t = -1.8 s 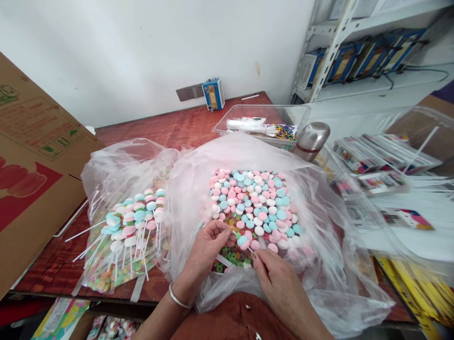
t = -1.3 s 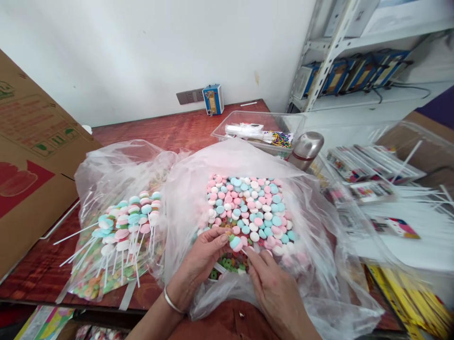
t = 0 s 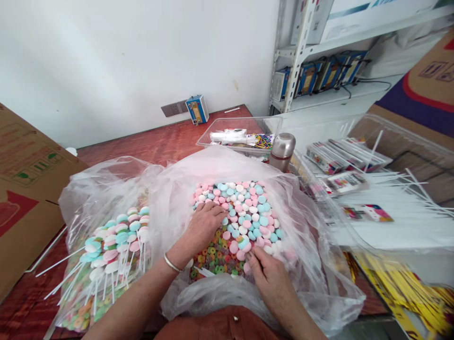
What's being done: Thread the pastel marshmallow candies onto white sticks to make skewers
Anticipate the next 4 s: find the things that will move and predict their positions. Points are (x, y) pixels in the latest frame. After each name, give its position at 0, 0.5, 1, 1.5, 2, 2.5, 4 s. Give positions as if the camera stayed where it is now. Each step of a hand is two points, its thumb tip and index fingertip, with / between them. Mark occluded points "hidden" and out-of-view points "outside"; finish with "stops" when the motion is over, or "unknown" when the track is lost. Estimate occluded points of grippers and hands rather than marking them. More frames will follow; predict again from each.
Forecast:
marshmallow candy skewer: (244, 244) (244, 243) (249, 220) (253, 232) (243, 247) (240, 242) (244, 257)
white and blue marshmallow: hidden hidden (236, 227) (233, 226) (230, 222) (234, 225) (240, 252)
left hand: (220, 221)/(228, 215) (226, 222)/(229, 219) (237, 229)/(240, 221) (238, 230)/(235, 221) (235, 228)/(232, 218) (237, 230)/(236, 221) (219, 240)/(224, 237)
right hand: (249, 252)/(251, 268) (247, 253)/(251, 269) (243, 230)/(239, 223) (252, 241)/(247, 250) (246, 260)/(247, 276) (242, 255)/(244, 270) (250, 269)/(252, 280)

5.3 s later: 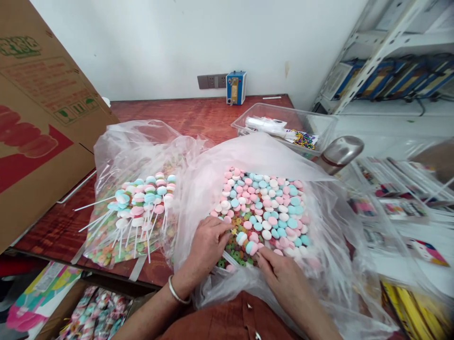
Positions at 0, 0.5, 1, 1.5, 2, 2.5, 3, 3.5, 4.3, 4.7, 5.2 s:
marshmallow candy skewer: (248, 245) (242, 244) (244, 242) (260, 244) (272, 246) (283, 230) (285, 233) (284, 233) (282, 232) (278, 230) (272, 233)
white and blue marshmallow: (242, 239) (237, 240) (238, 237) (255, 237) (268, 238) (283, 223) (283, 226) (283, 225) (280, 225) (276, 225) (270, 227)
left hand: (229, 232)/(235, 230) (223, 231)/(229, 230) (225, 232)/(232, 224) (247, 225)/(249, 227) (267, 223)/(276, 233) (267, 197)/(270, 194) (246, 176)/(246, 178) (251, 199)/(247, 199) (228, 209)/(229, 204) (226, 210)/(230, 207) (233, 213)/(236, 205)
right hand: (259, 254)/(257, 267) (257, 252)/(256, 261) (253, 248)/(251, 264) (267, 257)/(266, 274) (279, 266)/(265, 257) (286, 238)/(274, 247) (291, 241)/(278, 249) (289, 240)/(279, 249) (286, 242)/(276, 250) (283, 242)/(271, 249) (275, 244)/(265, 250)

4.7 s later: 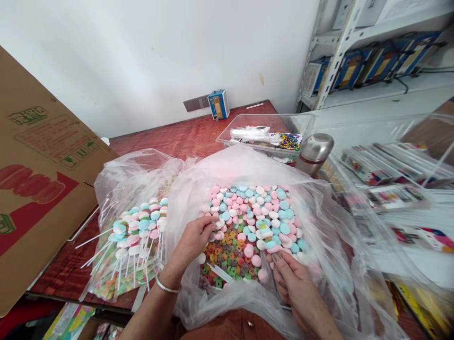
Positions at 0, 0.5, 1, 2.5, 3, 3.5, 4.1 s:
marshmallow candy skewer: (268, 239) (264, 243) (250, 247) (245, 243) (245, 243) (235, 247) (127, 215)
white and blue marshmallow: (266, 233) (261, 237) (247, 240) (242, 236) (242, 236) hidden hidden
white marshmallow: hidden (226, 225) (236, 227) (237, 222) (235, 223) (228, 230) hidden
left hand: (216, 225)/(221, 221) (224, 227)/(226, 219) (240, 232)/(240, 223) (236, 211)/(241, 215) (228, 217)/(244, 219) (218, 233)/(232, 222) (133, 206)/(128, 208)
right hand: (272, 251)/(266, 260) (266, 255)/(260, 262) (255, 261)/(248, 267) (252, 259)/(245, 262) (256, 266)/(250, 255) (239, 265)/(229, 247) (241, 291)/(242, 298)

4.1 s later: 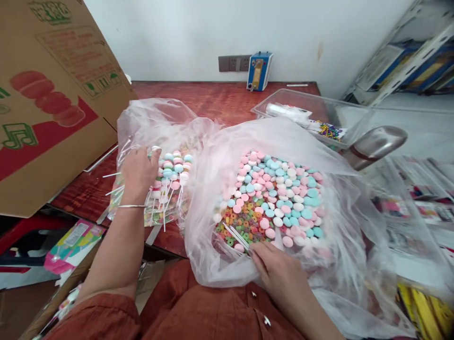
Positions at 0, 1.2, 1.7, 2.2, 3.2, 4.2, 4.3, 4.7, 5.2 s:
white stick for a candy skewer: (241, 241) (264, 228) hidden hidden (289, 243) (308, 248) (308, 248) (303, 247) (302, 249)
left hand: (159, 152)/(153, 153) (224, 198)/(227, 198) (138, 172)/(147, 170) (139, 197)/(133, 189) (260, 199)/(256, 200) (260, 210)/(265, 208) (265, 209)/(271, 204) (265, 207)/(273, 211) (264, 215)/(272, 216)
right hand: (252, 253)/(249, 258) (264, 235)/(265, 235) unknown

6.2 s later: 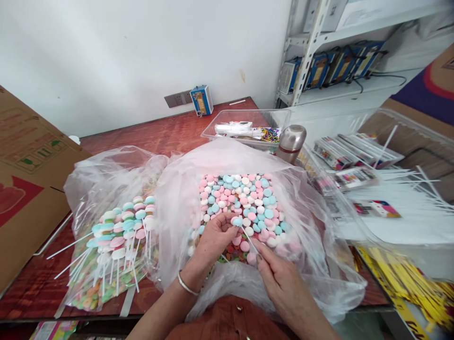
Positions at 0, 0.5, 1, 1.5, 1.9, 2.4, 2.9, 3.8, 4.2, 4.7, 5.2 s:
white stick for a candy skewer: (250, 242) (251, 243) (249, 241) (243, 246) (234, 247) (239, 246) (237, 248) (237, 251) (238, 248) (240, 245) (241, 239)
blue and pink marshmallow: (236, 221) (241, 226) (252, 246) (243, 246) (234, 247) (239, 246) (237, 248) (237, 251) (238, 248) (242, 247) (242, 241)
left hand: (244, 227)/(241, 218) (246, 231)/(246, 222) (246, 256)/(255, 237) (217, 234)/(221, 231) (220, 232)/(224, 230) (220, 239)/(222, 237) (220, 237)/(221, 237) (227, 233)/(224, 235) (230, 237)/(229, 239) (234, 241)/(236, 242) (213, 208)/(216, 207)
right hand: (260, 257)/(247, 237) (255, 254)/(244, 237) (257, 247)/(254, 256) (246, 252)/(253, 268) (240, 253)/(243, 266) (243, 253)/(247, 266) (242, 255)/(246, 269) (242, 258)/(247, 273) (242, 254)/(246, 271) (245, 253)/(243, 264) (245, 249)/(247, 261)

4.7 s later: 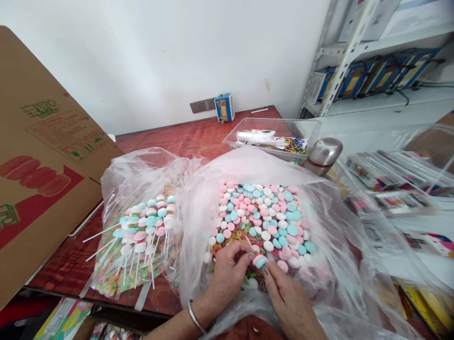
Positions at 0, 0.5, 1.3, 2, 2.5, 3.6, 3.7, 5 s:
white stick for a candy skewer: (259, 260) (260, 253) (262, 253) (270, 235) (265, 260) (265, 241) (265, 241) (261, 262)
blue and pink marshmallow: (260, 262) (261, 255) (262, 254) (271, 236) (266, 262) (269, 245) (268, 245) (265, 265)
pink and blue marshmallow: hidden hidden hidden (254, 238) (249, 232) (260, 233) (260, 233) (254, 254)
left hand: (252, 254)/(255, 256) (231, 215)/(234, 215) (229, 228)/(232, 226) (262, 241)/(255, 235) (255, 237)/(248, 229) (230, 236)/(237, 234) (231, 239)/(237, 240) (245, 249)/(249, 247)
right hand: (263, 270)/(260, 281) (264, 265)/(266, 279) (266, 265)/(268, 280) (271, 250)/(270, 263) (269, 270)/(274, 293) (272, 253)/(274, 271) (273, 254)/(276, 274) (274, 274)/(276, 294)

